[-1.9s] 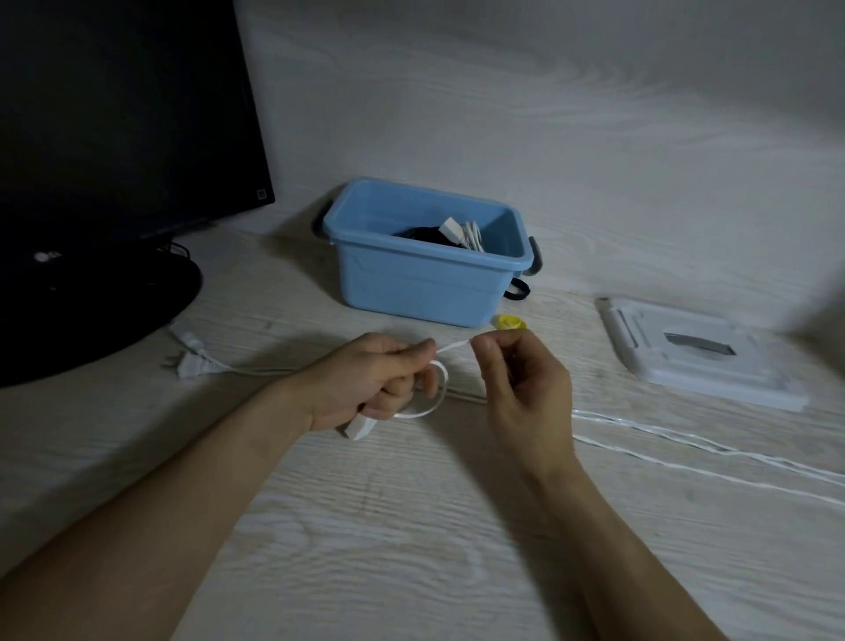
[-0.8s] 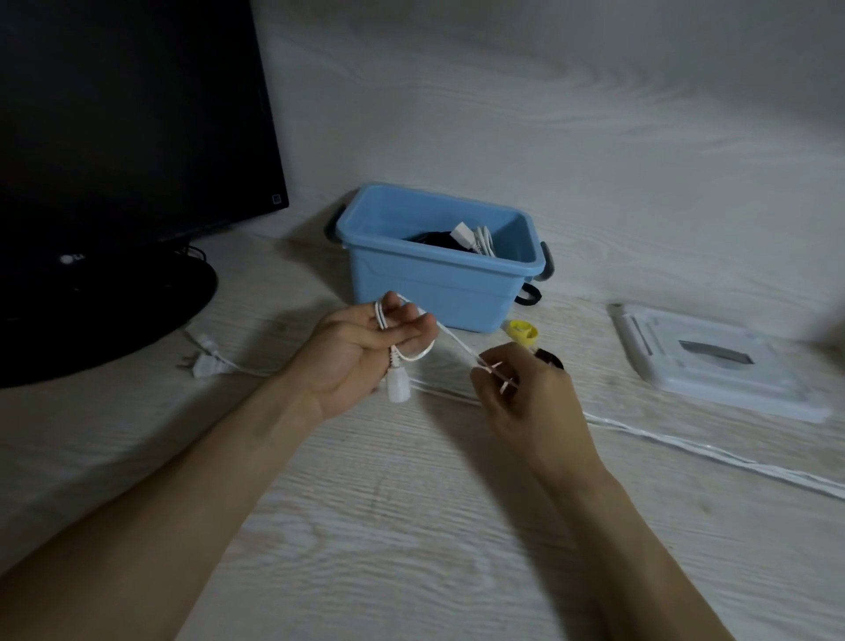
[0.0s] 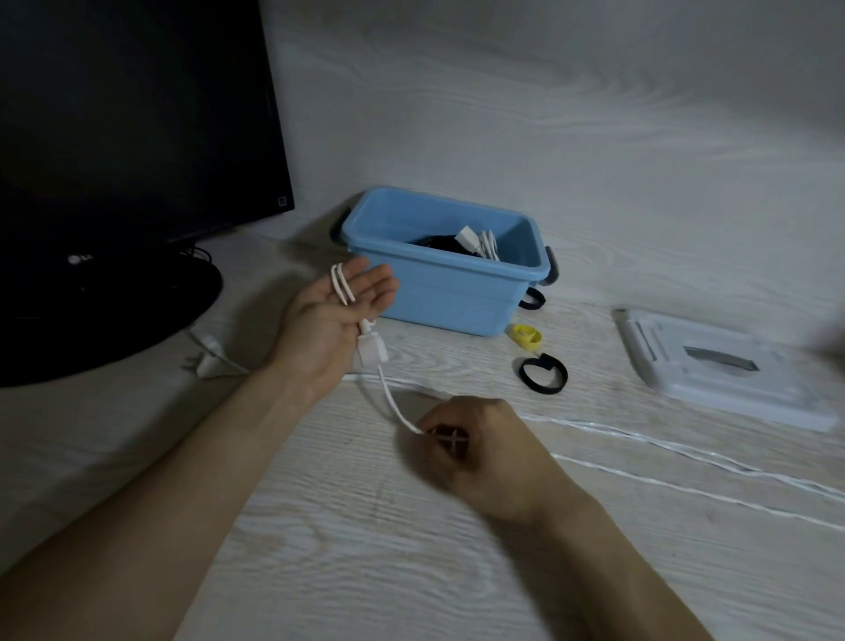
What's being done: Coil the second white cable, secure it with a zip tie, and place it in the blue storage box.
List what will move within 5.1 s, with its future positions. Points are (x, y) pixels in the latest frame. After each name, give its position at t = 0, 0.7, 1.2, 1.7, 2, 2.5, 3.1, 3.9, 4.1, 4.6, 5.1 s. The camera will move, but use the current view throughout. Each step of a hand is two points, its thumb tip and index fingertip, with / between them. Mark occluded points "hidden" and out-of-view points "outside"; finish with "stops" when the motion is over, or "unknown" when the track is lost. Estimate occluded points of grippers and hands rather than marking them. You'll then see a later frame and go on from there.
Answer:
long white power cable: (370, 333) (379, 327) (445, 403) (445, 397) (434, 404) (393, 328) (401, 355) (455, 422) (458, 410) (427, 347) (418, 341)
left hand: (373, 299)/(373, 263) (388, 327)/(404, 291) (442, 360)/(417, 389) (456, 348)/(444, 391) (441, 352)/(423, 381) (346, 286)/(333, 312) (399, 309)/(418, 308) (479, 386)/(458, 423) (457, 373)/(412, 388) (409, 302)/(415, 331) (388, 291)/(365, 325)
right hand: (425, 437)/(417, 445) (429, 446)/(412, 449) (463, 367)/(449, 377) (463, 371)/(450, 383) (453, 374)/(441, 388) (478, 369)/(477, 373) (412, 418)/(403, 416) (475, 365)/(513, 389) (482, 357)/(501, 389) (491, 359)/(499, 378) (482, 353)/(491, 379)

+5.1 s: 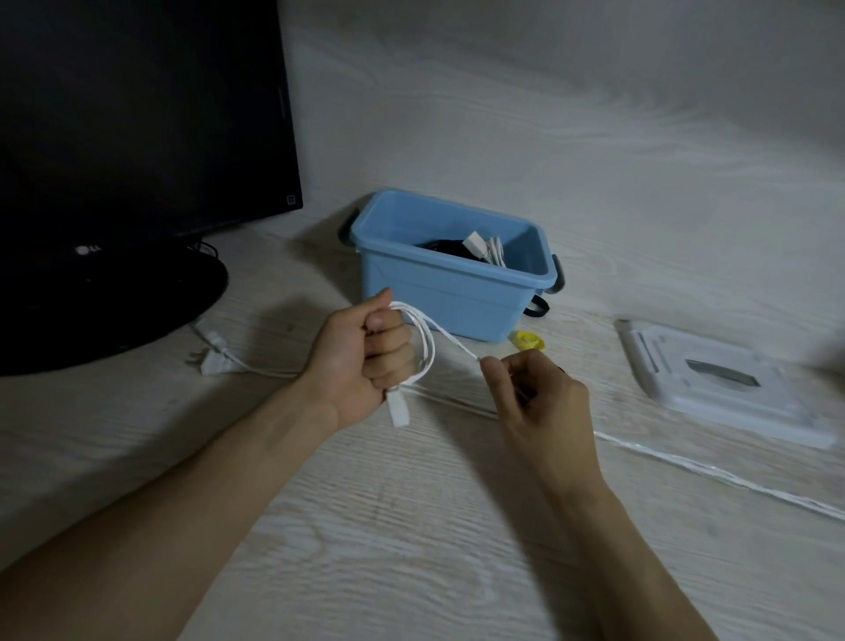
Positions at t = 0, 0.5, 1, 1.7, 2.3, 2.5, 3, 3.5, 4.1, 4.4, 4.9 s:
long white power cable: (425, 345) (370, 332) (432, 334) (455, 438) (454, 406) (453, 405) (453, 378) (401, 343) (406, 350) (405, 336) (448, 441)
left hand: (396, 294)/(373, 327) (315, 281)/(339, 289) (433, 346)/(437, 357) (461, 368)/(422, 400) (472, 352)/(464, 391) (466, 360)/(475, 399) (425, 332)/(405, 353) (351, 304)/(372, 315) (401, 308)/(412, 308) (414, 313)/(427, 323) (458, 403)/(436, 427)
right hand: (488, 359)/(496, 385) (446, 407)/(438, 415) (449, 382)/(439, 387) (457, 383)/(459, 396) (476, 360)/(464, 383) (480, 355)/(468, 391) (491, 360)/(490, 384) (469, 398)/(468, 402) (416, 410)/(405, 406) (433, 390)/(426, 396) (441, 401)/(482, 404)

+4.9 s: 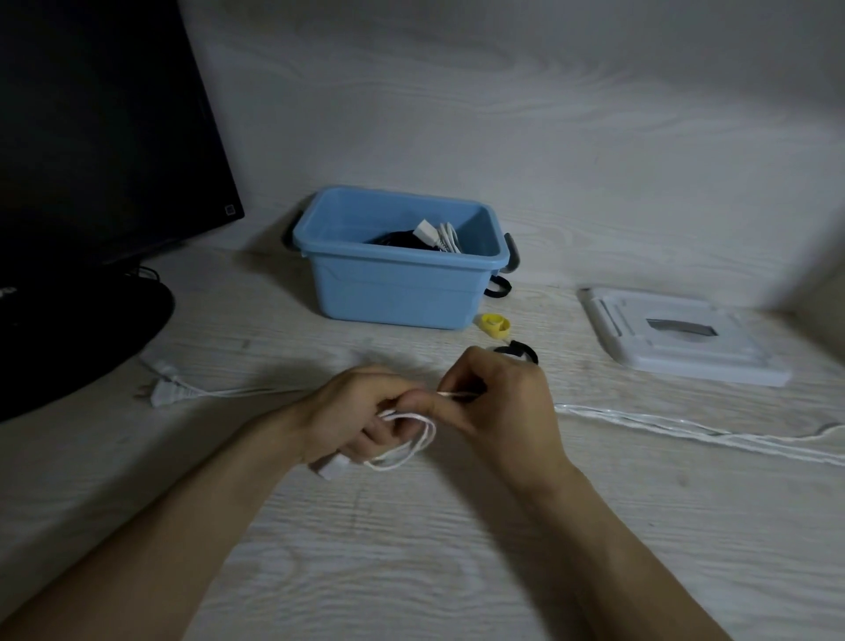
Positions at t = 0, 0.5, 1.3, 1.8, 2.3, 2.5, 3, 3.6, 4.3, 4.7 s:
long white power cable: (415, 437) (429, 413) (425, 412) (420, 391) (370, 339) (351, 333) (344, 350) (364, 323) (431, 423) (396, 376)
left hand: (421, 398)/(400, 425) (419, 354)/(395, 389) (411, 359)/(385, 380) (404, 336)/(368, 363) (316, 301)/(316, 328) (300, 306)/(294, 330) (315, 302)/(329, 308) (379, 323)/(385, 323) (443, 376)/(398, 401) (384, 325)/(342, 363)
right hand: (401, 399)/(446, 395) (433, 371)/(422, 372) (421, 368)/(436, 380) (444, 353)/(467, 369) (437, 377)/(432, 366) (465, 349)/(473, 356) (402, 411)/(413, 424) (406, 422)/(421, 438) (436, 379)/(459, 384) (439, 358)/(440, 354)

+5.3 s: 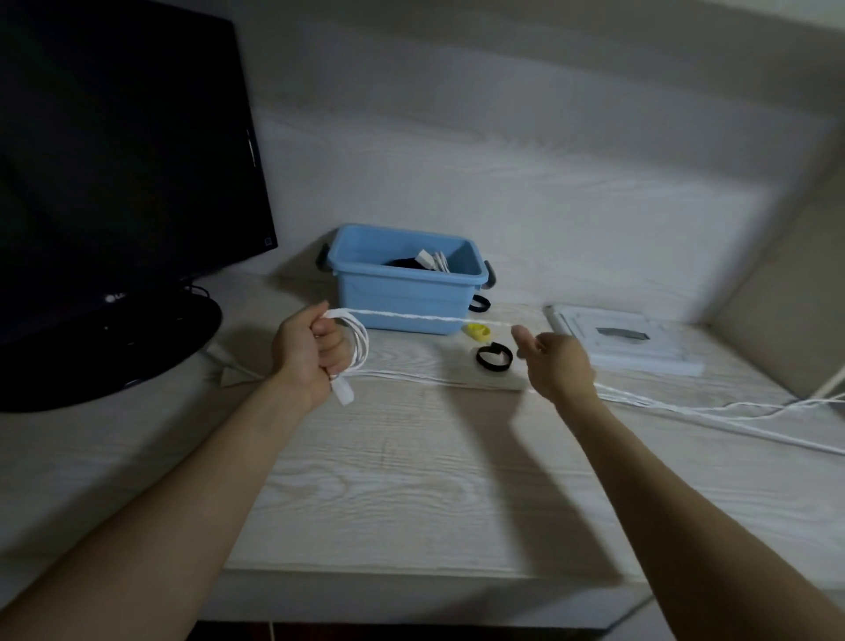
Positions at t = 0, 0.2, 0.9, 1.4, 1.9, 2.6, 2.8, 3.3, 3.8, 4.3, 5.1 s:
long white power cable: (355, 342) (367, 358) (406, 364) (362, 319) (384, 327) (435, 396) (438, 399) (453, 388) (422, 345) (410, 338) (391, 324)
left hand: (328, 308)/(317, 334) (348, 323)/(334, 345) (396, 324)/(381, 343) (315, 294)/(329, 304) (384, 314)/(387, 306) (437, 350)/(417, 375) (443, 348)/(420, 376) (449, 349)/(446, 368) (400, 311)/(389, 332) (379, 305)/(376, 327) (342, 300)/(365, 310)
right hand: (516, 323)/(520, 361) (522, 277)/(506, 314) (455, 342)/(480, 338) (442, 362)/(450, 381) (419, 398)/(433, 412) (436, 359)/(445, 362) (438, 359)/(434, 366) (449, 344)/(449, 351) (464, 338)/(467, 345) (486, 330)/(496, 344) (437, 362)/(433, 364)

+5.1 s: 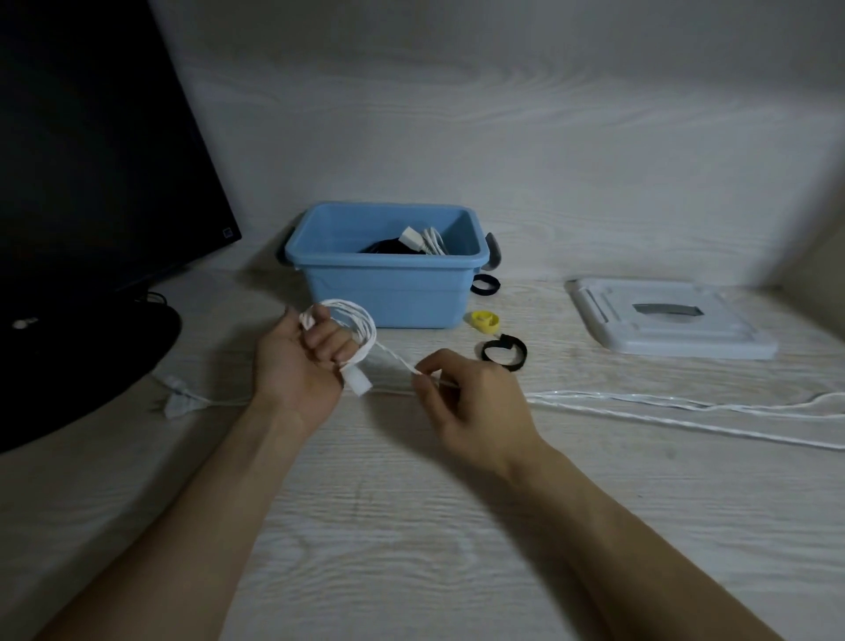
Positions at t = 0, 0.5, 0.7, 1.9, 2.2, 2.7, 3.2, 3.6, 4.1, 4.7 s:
long white power cable: (358, 330) (361, 323) (388, 343) (422, 399) (426, 394) (412, 396) (410, 376) (361, 336) (313, 315) (346, 346)
left hand: (297, 303)/(322, 316) (376, 332)/(381, 331) (401, 348)/(408, 362) (408, 337)/(385, 386) (411, 328)/(397, 386) (400, 329)/(380, 387) (387, 326)/(369, 360) (318, 299)/(313, 326) (259, 286)/(284, 307) (318, 313)/(309, 328)
right hand: (417, 377)/(416, 377) (394, 393)/(387, 377) (389, 374)/(421, 364) (435, 356)/(439, 377) (436, 354)/(428, 371) (431, 356)/(430, 380) (424, 346)/(422, 366) (476, 338)/(481, 345) (413, 388)/(438, 411) (520, 337)/(534, 355)

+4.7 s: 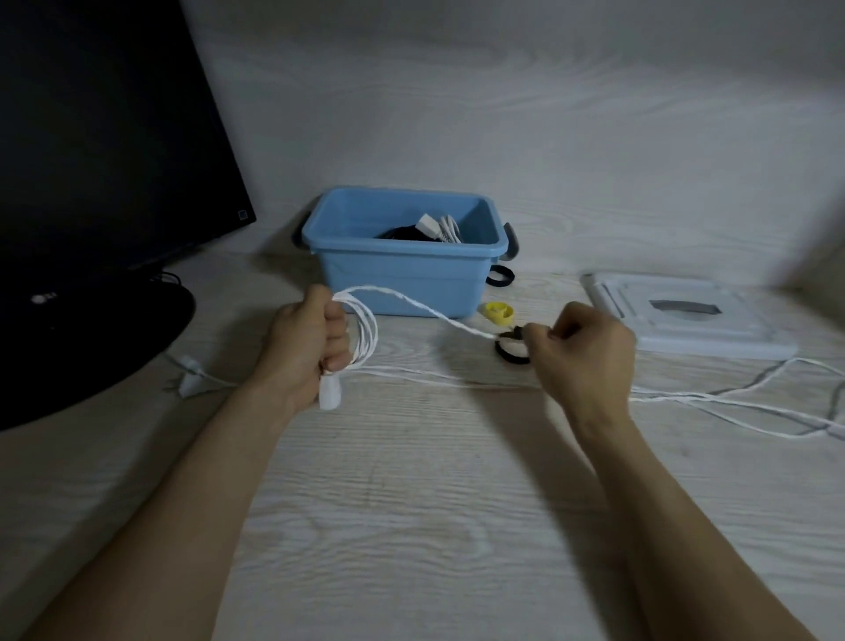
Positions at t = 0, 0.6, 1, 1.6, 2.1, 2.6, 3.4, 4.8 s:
long white power cable: (362, 332) (320, 296) (307, 288) (423, 391) (421, 391) (423, 382) (434, 327) (439, 231)
left hand: (334, 298)/(325, 312) (294, 265)/(310, 251) (333, 281)/(326, 258) (431, 336)/(427, 409) (416, 329)/(409, 383) (439, 334)/(454, 377) (411, 288)/(397, 313) (456, 171)/(469, 243)
right hand: (537, 329)/(552, 347) (424, 405)/(459, 413) (375, 449)/(423, 453) (448, 335)/(454, 352) (428, 351)/(423, 361) (446, 328)/(445, 356) (499, 319)/(506, 320) (456, 194)/(467, 191)

